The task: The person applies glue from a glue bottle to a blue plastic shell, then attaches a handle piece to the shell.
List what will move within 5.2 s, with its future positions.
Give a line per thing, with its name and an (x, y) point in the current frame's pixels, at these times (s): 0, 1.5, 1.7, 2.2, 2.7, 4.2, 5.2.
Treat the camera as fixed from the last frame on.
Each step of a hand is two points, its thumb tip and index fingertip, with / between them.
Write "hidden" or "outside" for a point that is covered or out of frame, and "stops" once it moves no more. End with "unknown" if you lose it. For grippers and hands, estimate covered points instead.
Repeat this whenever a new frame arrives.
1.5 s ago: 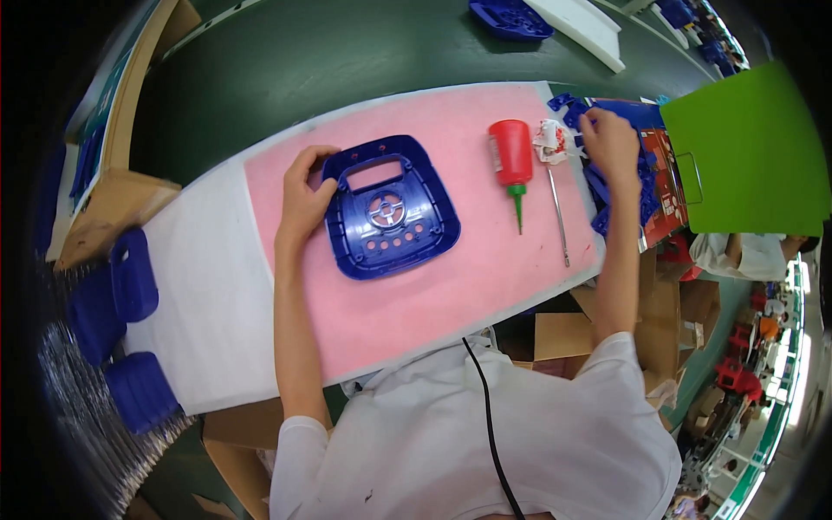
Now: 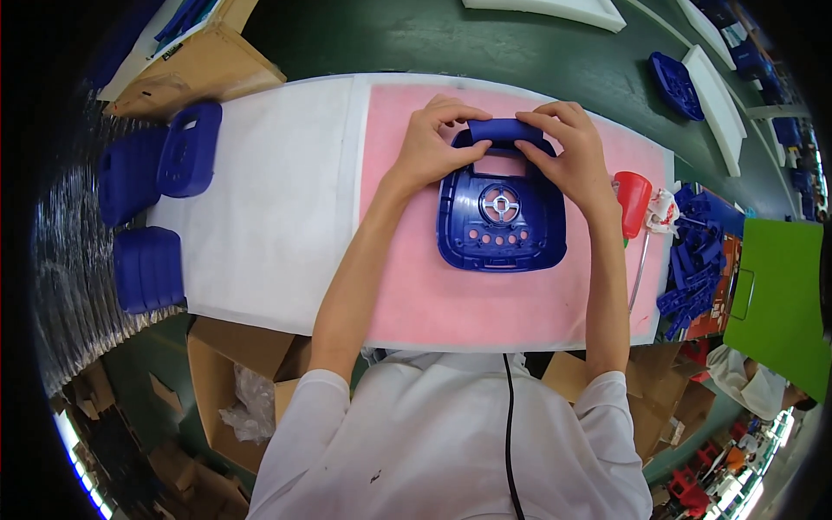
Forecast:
blue plastic shell: (501, 204) (475, 207) (495, 207) (571, 67) (653, 97) stops
blue handle piece: (504, 130) (485, 140) (503, 141) hidden hidden hidden hidden
blue plastic shell: (190, 149) (190, 149) (190, 149) (190, 149) (190, 149) (438, 122) (386, 112)
left hand: (486, 147)/(487, 120) (431, 94)/(460, 98) (420, 86)/(443, 91) (342, 90)/(360, 92) (283, 87)/(299, 84) (338, 136)/(378, 85) (365, 84)/(424, 49)
right hand: (525, 142)/(523, 117) (492, 132)/(501, 92) (507, 149)/(513, 128) (596, 100)/(586, 106) (521, 108)/(513, 105) (501, 98)/(494, 90) (493, 101)/(485, 94)

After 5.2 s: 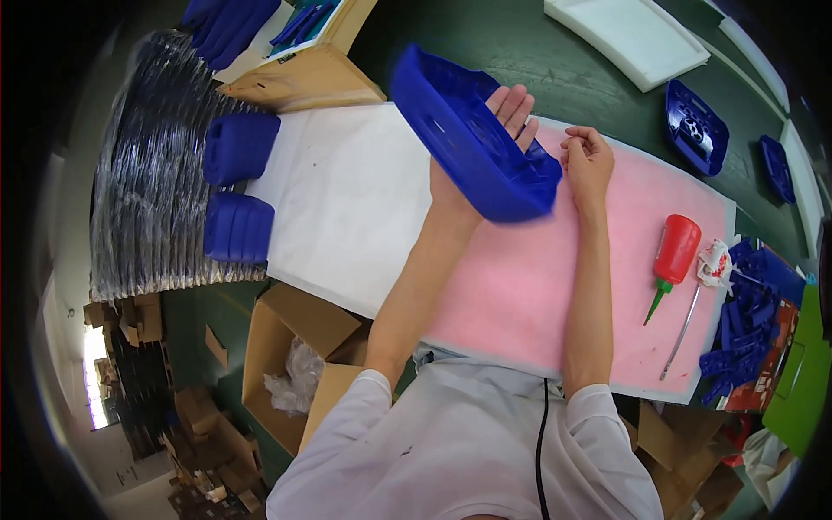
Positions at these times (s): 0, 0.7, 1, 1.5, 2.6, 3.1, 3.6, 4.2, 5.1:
blue plastic shell: (473, 136) (539, 224) (539, 192) (546, 196) (552, 221) stops
red glue bottle with green nozzle: (676, 251) (676, 251) (676, 251) (676, 251) (635, 151) stops
left hand: (458, 112)/(507, 88) (507, 152)/(548, 197) (511, 122)/(552, 152) (527, 144)/(543, 141) (529, 174)/(542, 155) (532, 166)/(542, 156) stops
right hand: (574, 141)/(568, 134) (631, 143)/(623, 129) (635, 144)/(625, 128) (691, 162)/(680, 166) (649, 160)/(645, 138) (646, 159)/(645, 138) (640, 158)/(644, 140) (640, 158)/(644, 140) (635, 163)/(646, 141)

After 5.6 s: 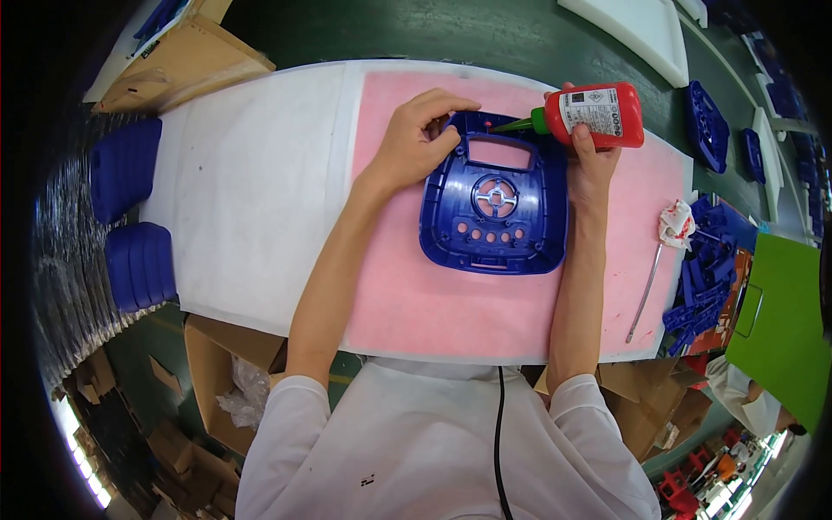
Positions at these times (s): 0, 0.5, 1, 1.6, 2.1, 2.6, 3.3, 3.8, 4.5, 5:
blue plastic shell: (494, 196) (494, 195) (493, 195) (492, 195) (488, 196) (484, 195) (486, 200) (485, 198) (487, 208) (485, 210)
red glue bottle with green nozzle: (591, 116) (653, 136) (630, 125) (623, 122) (624, 127) (639, 132) (607, 194) (637, 213) stops
blue handle piece: hidden hidden hidden hidden hidden hidden hidden hidden (555, 89) (491, 126)
left hand: (452, 131)/(475, 111) (447, 127)/(468, 95) (448, 127)/(467, 100) (445, 127)/(465, 102) (442, 127)/(462, 102) (434, 129)/(459, 108) (436, 126)/(457, 115) (439, 127)/(456, 115) (452, 131)/(469, 122) (459, 124)/(474, 111)
right hand: (576, 121)/(590, 89) (670, 150)/(648, 115) (629, 132)/(631, 103) (618, 127)/(625, 103) (615, 133)/(624, 105) (641, 138)/(632, 105) (615, 178)/(635, 203) (687, 198)/(693, 204) (548, 115)/(540, 87) (511, 146)/(504, 112)

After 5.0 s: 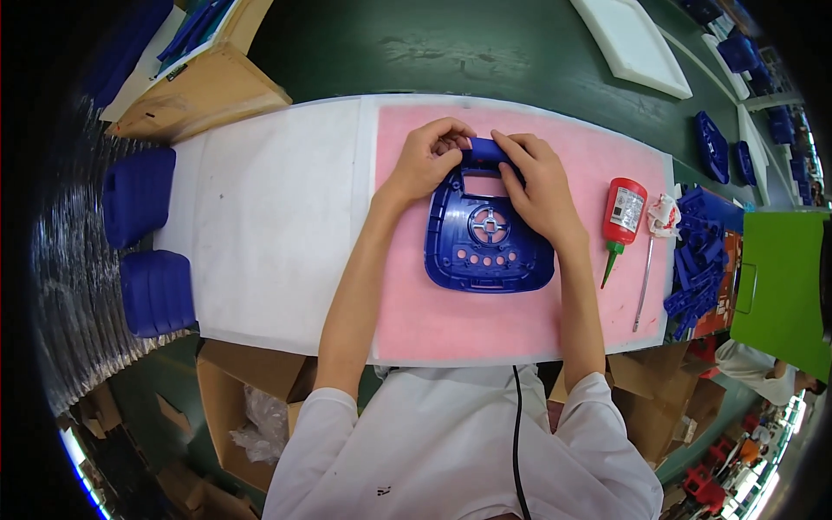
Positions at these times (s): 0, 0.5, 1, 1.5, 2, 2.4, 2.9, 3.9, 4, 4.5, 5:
left hand: (460, 150)/(471, 137) (466, 157)/(473, 147) (465, 159)/(469, 148) stops
right hand: (507, 166)/(498, 136) (504, 172)/(494, 145) (499, 173)/(489, 144) (504, 171)/(494, 142) (506, 172)/(495, 145) (502, 172)/(491, 144) (498, 173)/(490, 147) (506, 174)/(506, 138) (515, 176)/(509, 149) stops

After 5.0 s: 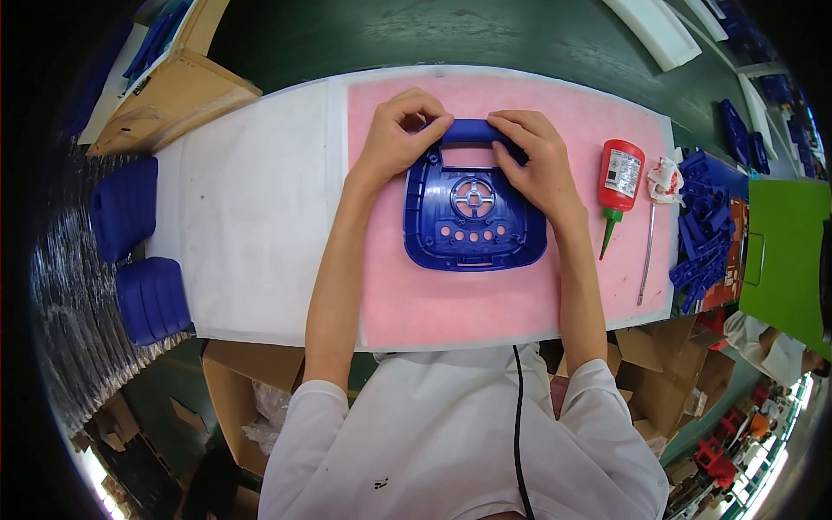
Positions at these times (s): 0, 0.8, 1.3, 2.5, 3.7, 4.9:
blue handle piece: (471, 131) (468, 131) (468, 131) (469, 130) (471, 130) (450, 116)
left hand: (445, 121)/(444, 120) (453, 143)/(444, 123) (451, 146)/(445, 126) (454, 136)/(450, 122) (438, 127)/(443, 118) (393, 118)/(424, 97)
right hand: (501, 143)/(495, 120) (500, 141)/(492, 122) (502, 142)/(492, 123) (497, 136)/(485, 109) (475, 140)/(474, 118) (490, 129)/(490, 106)

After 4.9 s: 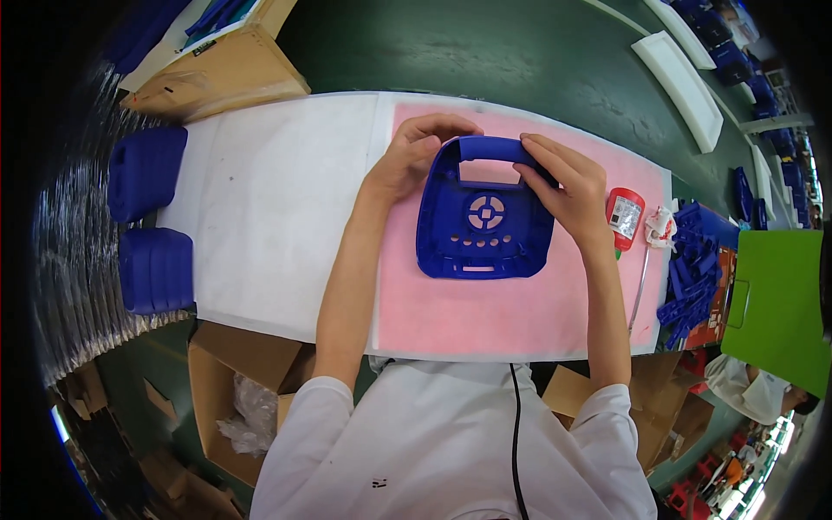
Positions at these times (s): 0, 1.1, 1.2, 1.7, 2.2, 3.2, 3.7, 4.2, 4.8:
blue plastic shell: (485, 211) (546, 53) stops
blue plastic shell: (147, 270) (147, 270) (147, 270) (147, 270) (147, 271) (575, 175) (553, 190) (525, 170) (628, 169)
left hand: (445, 141)/(471, 127) (366, 107)/(390, 107) (379, 105)/(401, 108) (251, 107)/(250, 107) (149, 239)/(126, 253) (536, 268)/(539, 226) (504, 253)/(513, 218) (520, 288)/(510, 251) (644, 192)/(633, 130)
right hand: (522, 165)/(526, 145) (522, 107)/(520, 119) (500, 135)/(497, 144) (519, 124)/(508, 127) (502, 128)/(492, 133) (562, 128)/(535, 103) (588, 139)/(558, 109) (553, 126)/(525, 107) (565, 131)/(527, 118)

